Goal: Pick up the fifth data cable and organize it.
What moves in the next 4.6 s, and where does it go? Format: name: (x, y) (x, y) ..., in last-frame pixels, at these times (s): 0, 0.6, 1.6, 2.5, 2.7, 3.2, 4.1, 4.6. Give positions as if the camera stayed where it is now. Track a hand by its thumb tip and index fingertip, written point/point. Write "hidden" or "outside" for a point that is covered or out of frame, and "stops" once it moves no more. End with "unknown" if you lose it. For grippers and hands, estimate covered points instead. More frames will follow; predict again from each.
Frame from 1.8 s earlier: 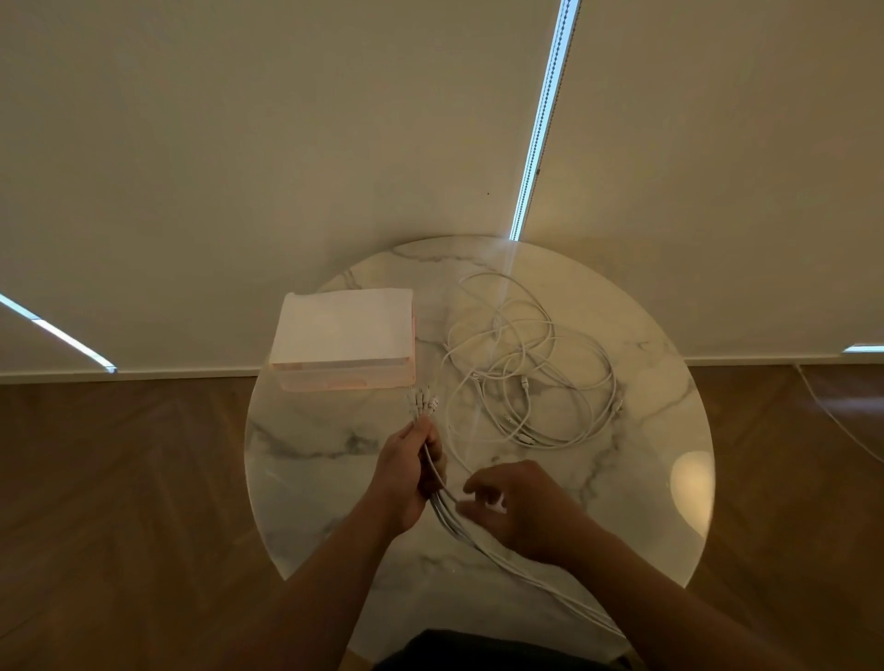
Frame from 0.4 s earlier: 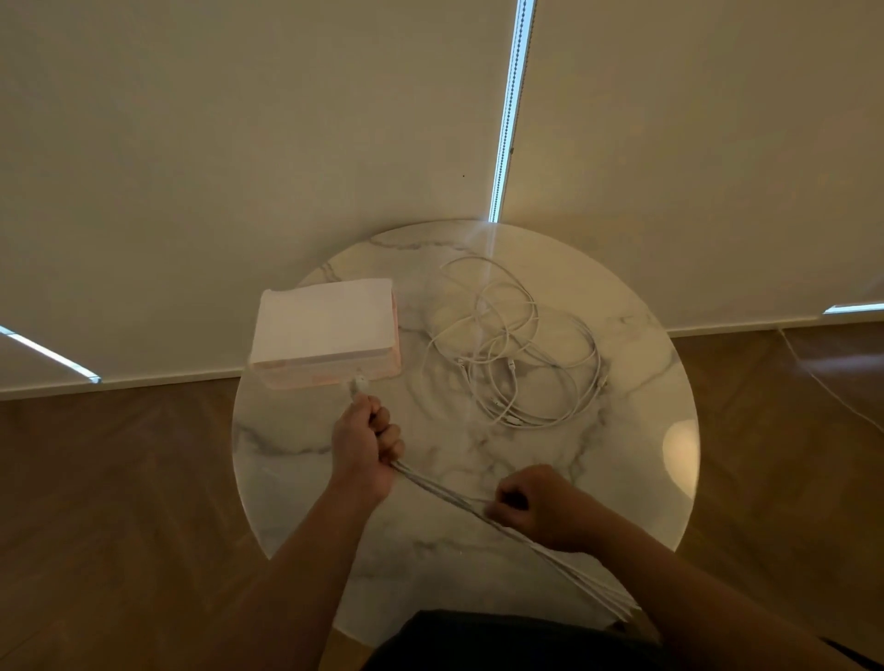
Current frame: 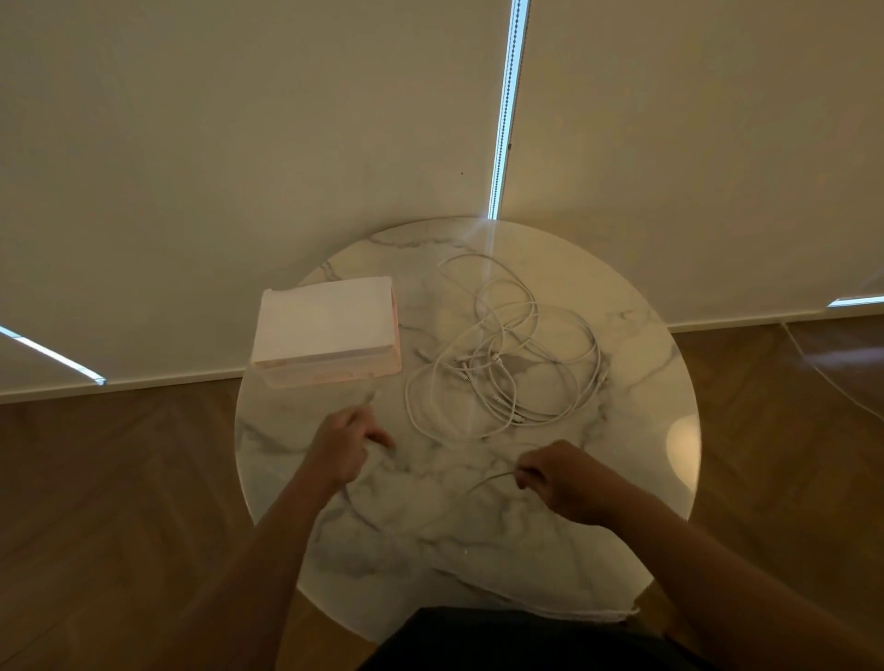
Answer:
bundle of white data cables: (376, 528) (383, 514) (377, 519) (376, 521) (389, 523) (399, 506) (395, 483) (369, 484)
white data cable: (490, 479) (464, 424) (471, 406) (535, 439) (544, 514) (444, 451) hidden hidden
left hand: (367, 414)/(372, 436) (364, 405)/(365, 424) (362, 412)/(357, 440) (365, 408)/(361, 436) (391, 409)/(385, 438) (375, 377)/(380, 408) (334, 360)/(344, 391) (212, 373)/(222, 395)
right hand: (519, 473)/(528, 488) (512, 430)/(535, 443) (502, 376)/(472, 426) (618, 401)/(606, 405) (631, 502)/(647, 511) (473, 450)/(459, 438) (413, 513)/(427, 451) (490, 539)/(535, 563)

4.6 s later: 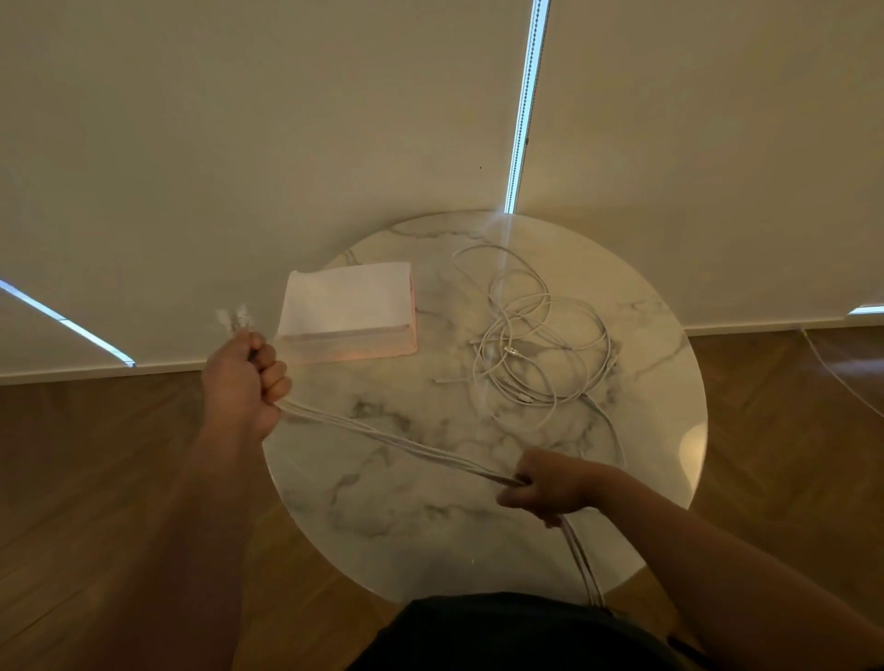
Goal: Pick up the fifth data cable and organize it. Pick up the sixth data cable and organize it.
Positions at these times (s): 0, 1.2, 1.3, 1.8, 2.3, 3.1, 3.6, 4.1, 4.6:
bundle of white data cables: (387, 439) (489, 447) (490, 439) (432, 483) (434, 414) (441, 440) (433, 446) (433, 448) (443, 442)
white data cable: hidden hidden hidden hidden hidden hidden (542, 380) (532, 362) (512, 333)
left hand: (249, 331)/(258, 349) (438, 378)/(435, 408) (437, 375)/(434, 402) (424, 340)/(425, 369) (378, 304)/(384, 336) (316, 392)/(319, 390) (301, 379)/(314, 385) (346, 354)/(368, 368) (391, 354)/(405, 364)
right hand: (497, 499)/(539, 520) (525, 500)/(564, 529) (521, 497)/(554, 520) (642, 546)/(629, 500) (424, 438)/(460, 464) (544, 496)/(575, 506) (565, 493)/(582, 484) (542, 379)/(548, 379) (511, 338)/(506, 336)

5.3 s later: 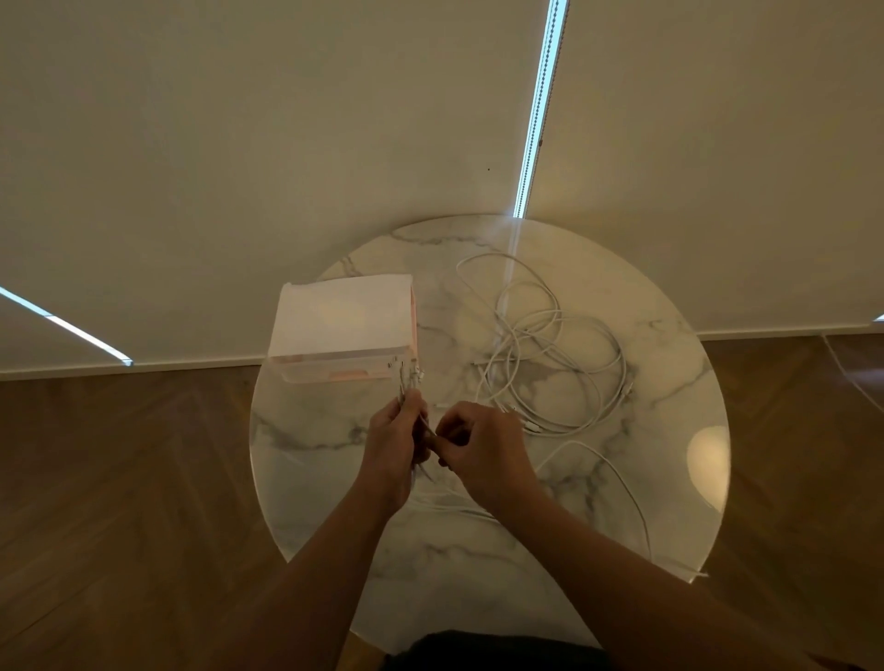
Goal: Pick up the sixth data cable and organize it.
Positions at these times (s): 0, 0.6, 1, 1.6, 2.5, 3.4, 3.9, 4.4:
bundle of white data cables: (421, 477) (422, 467) (429, 463) (422, 448) (393, 506) (416, 519) stops
white data cable: (512, 367) (517, 392) (521, 402) (547, 407) (533, 410) (597, 392) (604, 361) (629, 406)
left hand: (414, 390)/(427, 418) (394, 369)/(410, 383) (401, 365)/(416, 376) (318, 357)/(329, 364) (295, 379)/(306, 388) (334, 376)/(347, 386) stops
right hand: (426, 435)/(435, 434) (432, 483)/(458, 484) (405, 494)/(426, 474) (468, 483)/(499, 490) (518, 396)/(510, 408) (585, 266)/(561, 283) (640, 255)/(614, 265) (641, 277)/(617, 284)

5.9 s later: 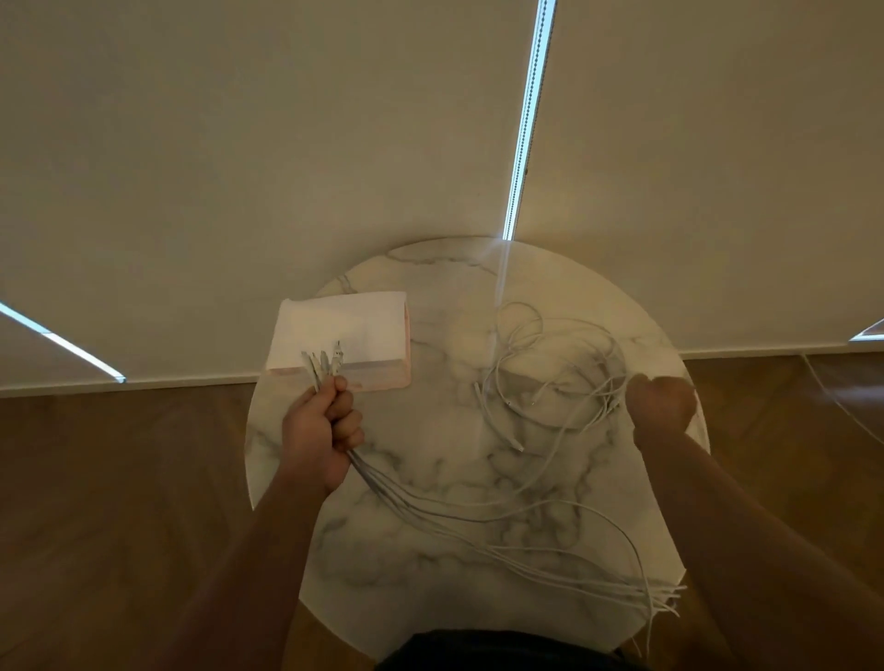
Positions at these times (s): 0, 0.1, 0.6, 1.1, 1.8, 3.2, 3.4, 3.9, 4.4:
bundle of white data cables: (412, 510) (415, 512) (372, 464) (423, 521) (485, 463) (587, 528) (534, 526) (489, 521) (436, 448)
white data cable: (566, 429) (560, 438) (573, 432) (615, 438) hidden hidden hidden hidden hidden
left hand: (331, 380)/(343, 390) (333, 374)/(346, 385) (263, 373)/(272, 382) (351, 409)/(352, 436) (407, 389)/(409, 417) (489, 438)/(486, 462) (472, 420)/(470, 444) (437, 353)/(447, 383) (360, 366)/(362, 369)
right hand: (634, 382)/(638, 389) (547, 352)/(541, 358) (420, 496)/(464, 509) (504, 494)/(520, 523) (530, 516)/(565, 546) (709, 647)/(706, 624) (708, 629)/(694, 601) (420, 476)/(431, 458) (449, 494)/(472, 491)

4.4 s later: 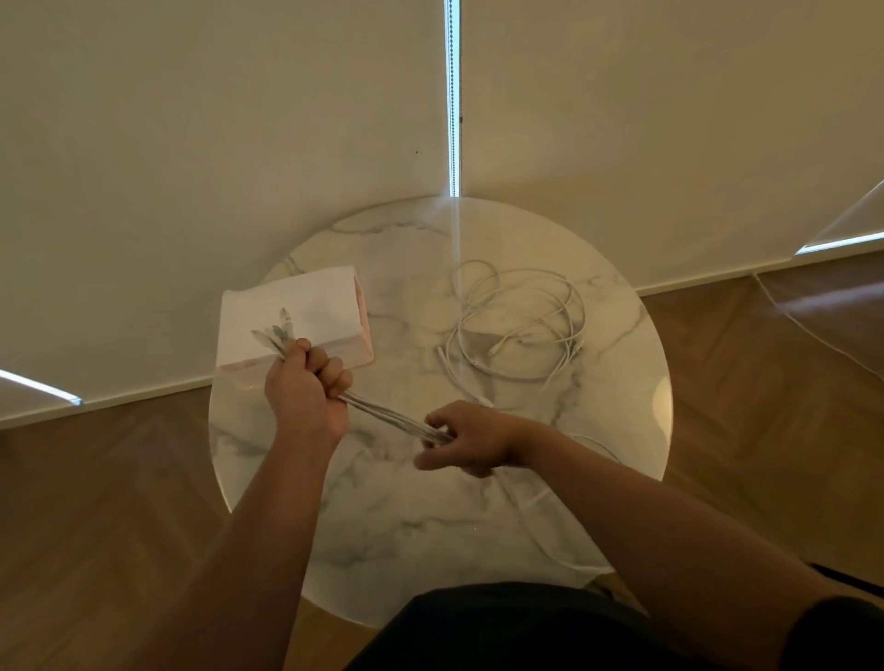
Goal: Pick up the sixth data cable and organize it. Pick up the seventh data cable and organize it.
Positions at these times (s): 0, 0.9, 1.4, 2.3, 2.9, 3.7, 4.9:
bundle of white data cables: (398, 419) (423, 485) (419, 488) (416, 493) (416, 490) (426, 488) (451, 528)
white data cable: (522, 327) (522, 327) (511, 323) (478, 338) (481, 344) (482, 375) (492, 341)
left hand: (307, 349)/(307, 351) (322, 424)/(323, 428) (322, 406)/(343, 415) (325, 392)/(360, 406) (365, 383)/(383, 420) (344, 398)/(354, 414) (437, 422)/(435, 443)
right hand: (417, 461)/(440, 455) (479, 401)/(492, 404) (473, 357)/(472, 350) (421, 377)/(418, 383) (383, 385)/(390, 395) (454, 441)/(452, 438) (486, 295)/(491, 291)

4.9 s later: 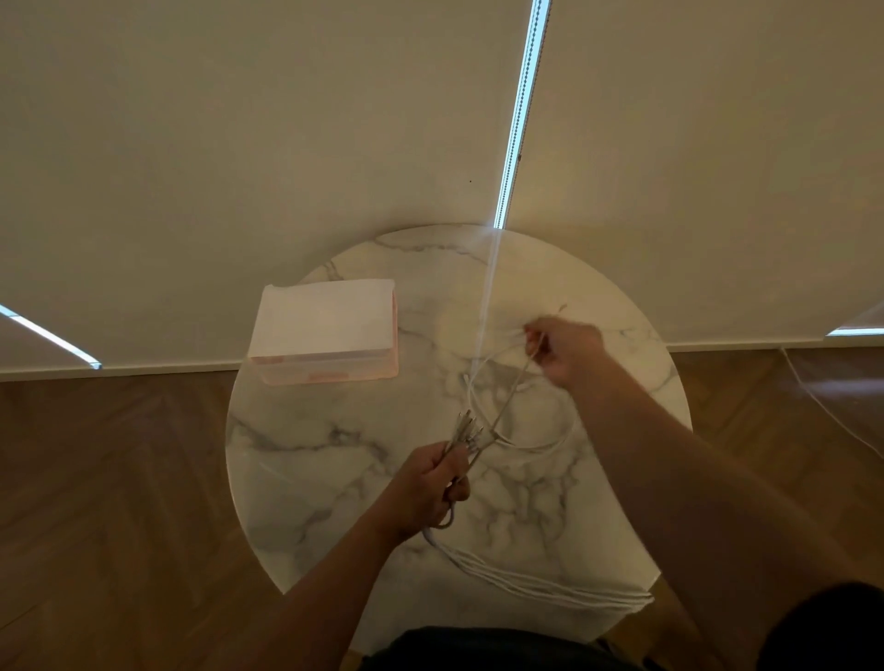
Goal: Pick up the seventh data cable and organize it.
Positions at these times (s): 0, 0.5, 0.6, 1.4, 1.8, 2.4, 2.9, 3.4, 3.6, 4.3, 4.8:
bundle of white data cables: (463, 562) (464, 563) (464, 563) (463, 558) (463, 565) (464, 579) (462, 578) (465, 575) (464, 577) (462, 596) (463, 600)
white data cable: (522, 376) (542, 393) (536, 347) (535, 392) (548, 402) (553, 399) (542, 418) (492, 409) (475, 389) (496, 371) (554, 364)
white data cable: hidden hidden hidden (514, 339) (514, 332) (540, 313) (545, 235) (516, 245) stops
left hand: (461, 450)/(457, 471) (440, 444)/(437, 472) (441, 442)/(439, 471) (426, 441)/(424, 469) (427, 444)/(436, 480) (441, 455)/(438, 482) (439, 456)/(437, 483) (442, 459)/(439, 485) (444, 463)/(441, 490) (437, 477)/(436, 507) (435, 482)/(433, 514)
right hand: (524, 331)/(531, 329) (532, 327)/(549, 337) (535, 260)/(538, 269) (551, 328)/(545, 348) (541, 337)/(545, 345) (553, 308)/(581, 275) (557, 244)/(570, 270) (492, 382)/(508, 417) (478, 368)/(480, 376) (507, 297)/(503, 307) (603, 223)/(587, 252)

